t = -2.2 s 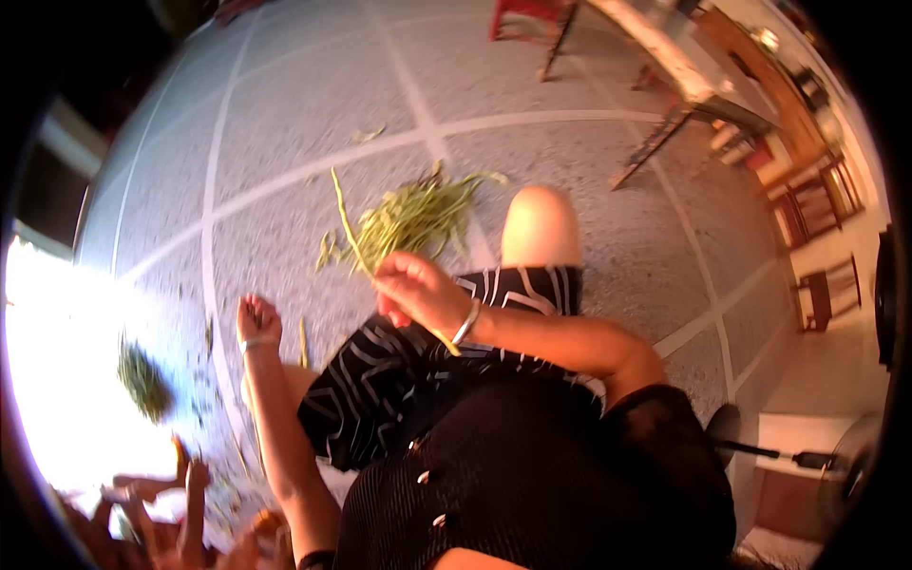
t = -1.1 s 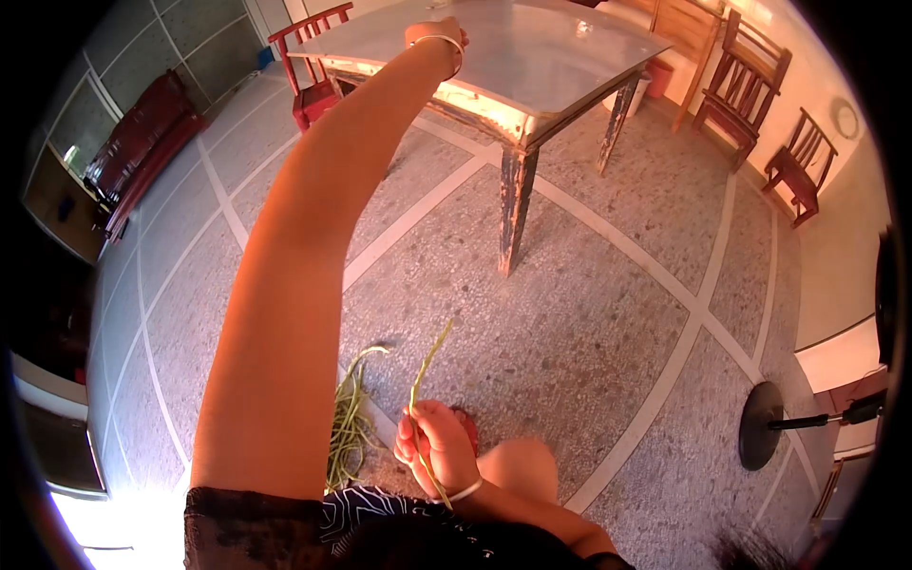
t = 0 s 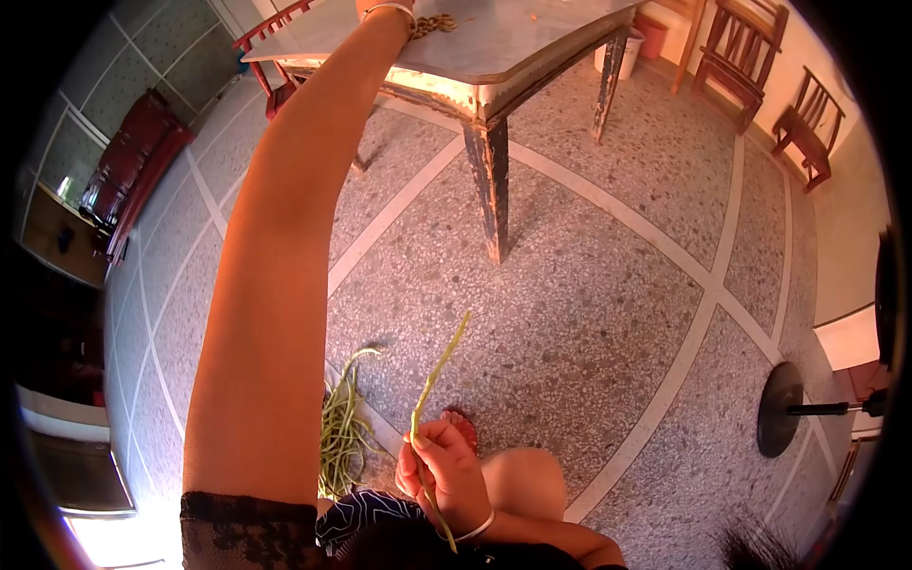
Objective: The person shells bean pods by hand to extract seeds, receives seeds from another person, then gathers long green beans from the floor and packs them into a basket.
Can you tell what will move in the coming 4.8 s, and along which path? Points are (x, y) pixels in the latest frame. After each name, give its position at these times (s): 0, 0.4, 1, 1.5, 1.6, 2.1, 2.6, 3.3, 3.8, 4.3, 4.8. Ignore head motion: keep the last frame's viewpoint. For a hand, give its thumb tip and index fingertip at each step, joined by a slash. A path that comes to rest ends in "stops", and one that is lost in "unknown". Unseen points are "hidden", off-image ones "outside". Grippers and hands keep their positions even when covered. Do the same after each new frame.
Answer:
long yellow-green bean pod: (415, 427) (408, 429) (403, 431) (402, 427) (400, 427) (402, 428) (407, 425) (416, 417) (392, 422) (262, 512) outside
left hand: outside outside outside outside outside outside outside outside (245, 74)/(296, 59) (252, 516)/(263, 504) outside
right hand: (421, 439)/(412, 438) (413, 444)/(405, 442) (408, 446)/(400, 444) (405, 444)/(398, 444) (403, 445)/(396, 445) (406, 446)/(398, 444) (411, 441)/(402, 440) (419, 427)/(412, 428) (395, 422)/(389, 420) (261, 513)/(260, 509) outside

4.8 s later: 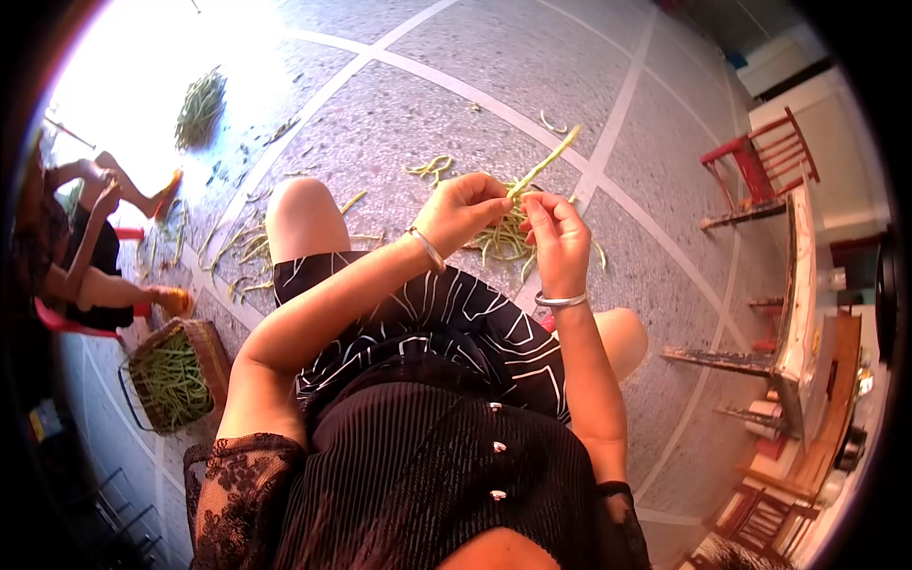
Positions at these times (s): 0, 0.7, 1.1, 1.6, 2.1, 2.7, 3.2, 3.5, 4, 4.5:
long yellow-green bean pod: (516, 195) (311, 170) (285, 159) (298, 140) (300, 141) (302, 145) (308, 143) (303, 143) (309, 149) (310, 155)
left hand: (508, 202)/(508, 204) (308, 178)/(313, 180) (286, 166)/(288, 168) (296, 139)/(304, 146) (298, 142)/(303, 150) (298, 145)/(302, 149) (309, 148)/(311, 153) (303, 140)/(308, 149) (299, 146)/(309, 148) (310, 149)/(312, 154)
right hand: (529, 205)/(524, 201) (314, 169)/(315, 170) (288, 158)/(290, 155) (303, 136)/(304, 137) stops

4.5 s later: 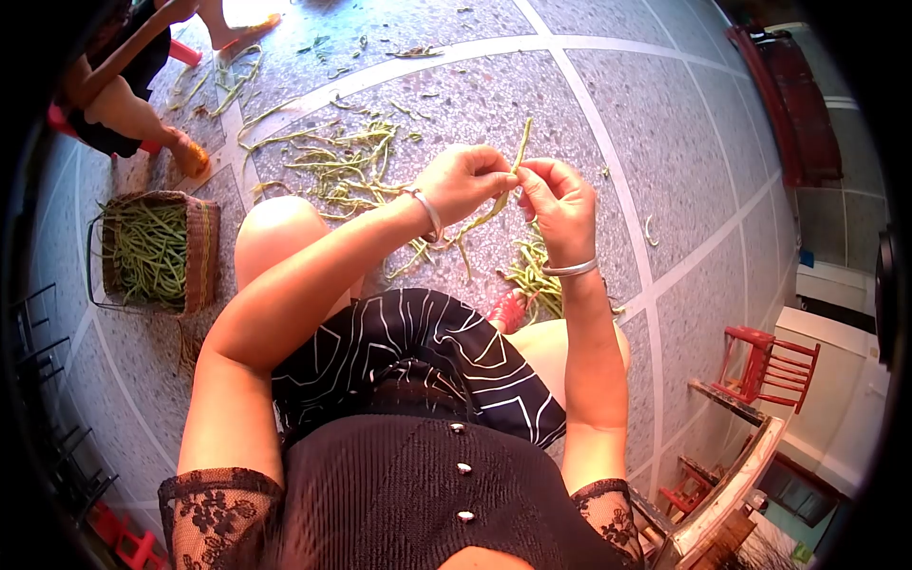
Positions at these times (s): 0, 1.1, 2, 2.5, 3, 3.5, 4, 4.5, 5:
long yellow-green bean pod: (507, 191) (510, 184) (513, 185) (537, 192) (533, 180) (525, 178) stops
left hand: (513, 182)/(505, 184) (523, 167)/(508, 190) (504, 182)/(512, 184) (531, 196)/(531, 196) (529, 186)/(525, 189) (529, 185)/(522, 178) (529, 183)/(522, 176) (518, 174)/(523, 177) (524, 172)/(521, 180)
right hand: (523, 171)/(520, 170) (521, 169)/(517, 171) (533, 171)/(530, 178) (601, 161)/(594, 156) (543, 173)/(540, 178) (538, 178)/(532, 178) (536, 181)/(528, 178) (533, 176)/(531, 179) (532, 175)/(528, 179)

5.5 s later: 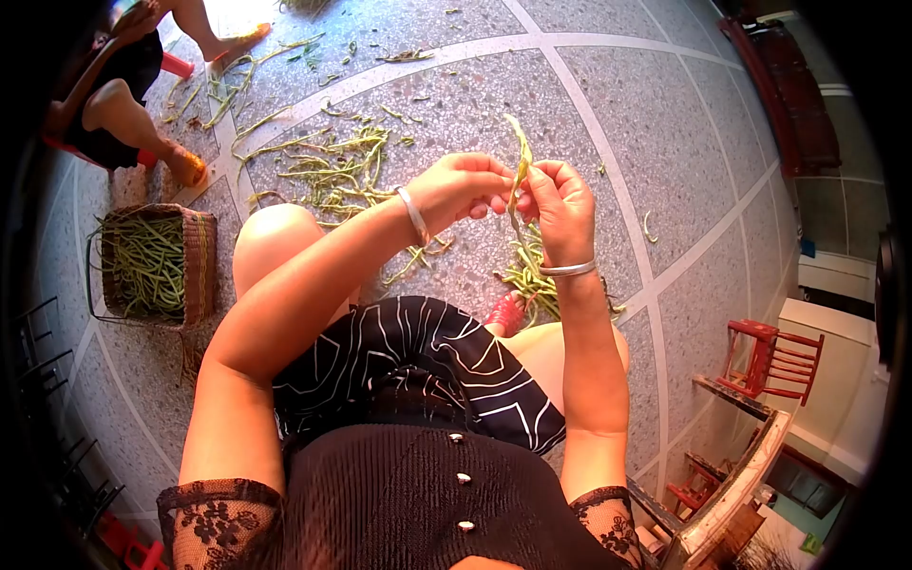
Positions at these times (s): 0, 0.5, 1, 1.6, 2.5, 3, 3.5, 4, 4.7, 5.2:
long yellow-green bean pod: (519, 182) (514, 182) (510, 176) (509, 177) (507, 187) (508, 183) (508, 182) (514, 177) (514, 172) (499, 184)
left hand: (509, 180)/(514, 184) (513, 185)/(511, 188) (512, 171)/(509, 184) (501, 181)/(509, 182) (511, 196)/(505, 199) (515, 182)/(507, 196) (507, 177)/(506, 186) (514, 190)/(513, 195) (515, 181)/(512, 194) (498, 182)/(495, 199)
right hand: (534, 168)/(529, 173) (522, 174)/(517, 174) (516, 176)/(514, 175) (519, 173)/(521, 174) (517, 184)/(512, 182) (514, 184)/(511, 183) (516, 175)/(515, 175) (522, 175)/(519, 176) (519, 178)/(515, 178) (510, 179)/(508, 183)

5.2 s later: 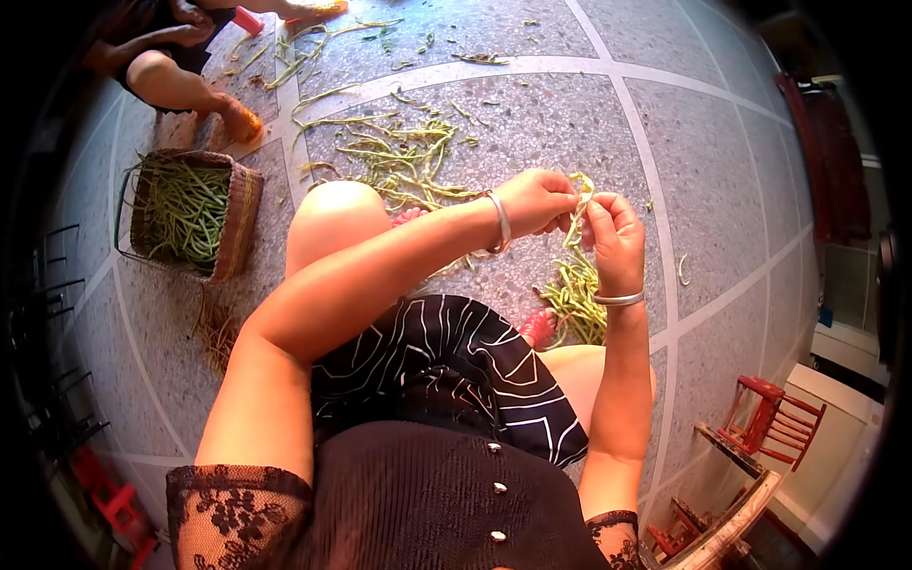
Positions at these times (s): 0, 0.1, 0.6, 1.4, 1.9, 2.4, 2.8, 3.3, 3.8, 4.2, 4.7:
long yellow-green bean pod: (581, 204) (574, 207) (463, 190) (430, 180) hidden hidden hidden hidden hidden hidden hidden
withered brownish bean pod: hidden hidden hidden (366, 113) (366, 113) (366, 113) (366, 113) (366, 113) (356, 117) (334, 123) (329, 117)
bunch of pale bean pods: (405, 164) (405, 164) (405, 164) (405, 164) (388, 192) (383, 193) (392, 198) stops
left hand: (581, 202)/(575, 217) (554, 191)/(559, 197) (338, 120)/(349, 111) (360, 159)/(364, 168) (344, 151)/(351, 156) (335, 160)/(342, 155) (339, 156)/(346, 155) (337, 160)/(345, 159) (338, 161)/(345, 161) (351, 157)/(358, 161) (364, 152)/(366, 156)
right hand: (592, 202)/(589, 205) (584, 200)/(580, 207) (477, 202)/(483, 201) (430, 185)/(441, 175) (398, 208)/(396, 202) (400, 164)/(399, 154) (412, 162)/(411, 153) (380, 145)/(381, 141) (381, 142)/(384, 141) (368, 151)/(371, 152) (369, 146)/(369, 148)

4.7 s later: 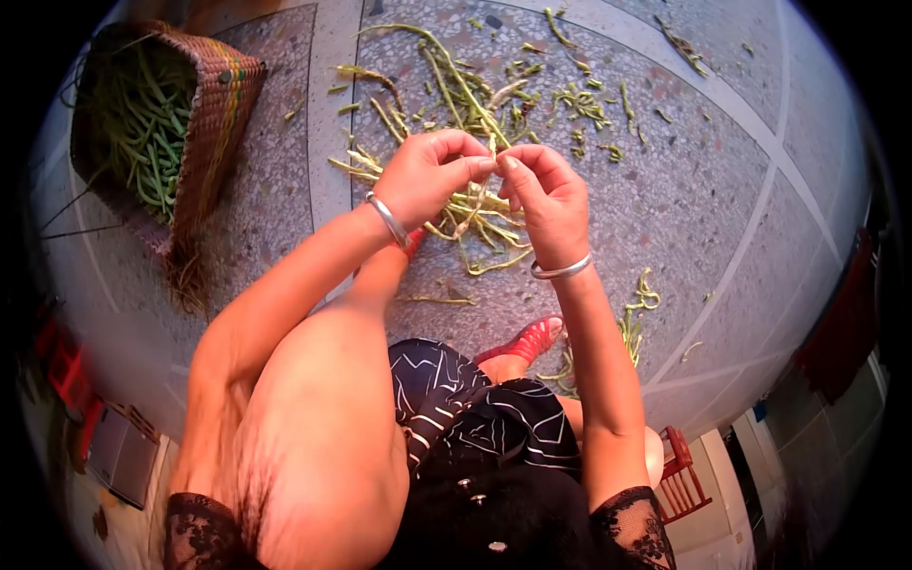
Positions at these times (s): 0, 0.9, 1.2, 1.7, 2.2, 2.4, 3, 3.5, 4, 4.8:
withered brownish bean pod: (492, 154) outside outside outside outside outside outside outside outside outside
left hand: (489, 163)/(488, 166) outside/(668, 568) outside (713, 540)/(704, 522) (697, 539)/(692, 527) (705, 539)/(701, 528) (699, 520)/(697, 506) (698, 520)/(697, 507) (707, 545)/(695, 531) (702, 536)/(698, 527)
right hand: (508, 162)/(503, 160) outside outside/(676, 568) (710, 524)/(709, 520) (726, 527)/(730, 519) (709, 535)/(710, 525) (707, 524)/(705, 516) (707, 515)/(703, 513) (703, 534)/(703, 529) (708, 524)/(704, 518)

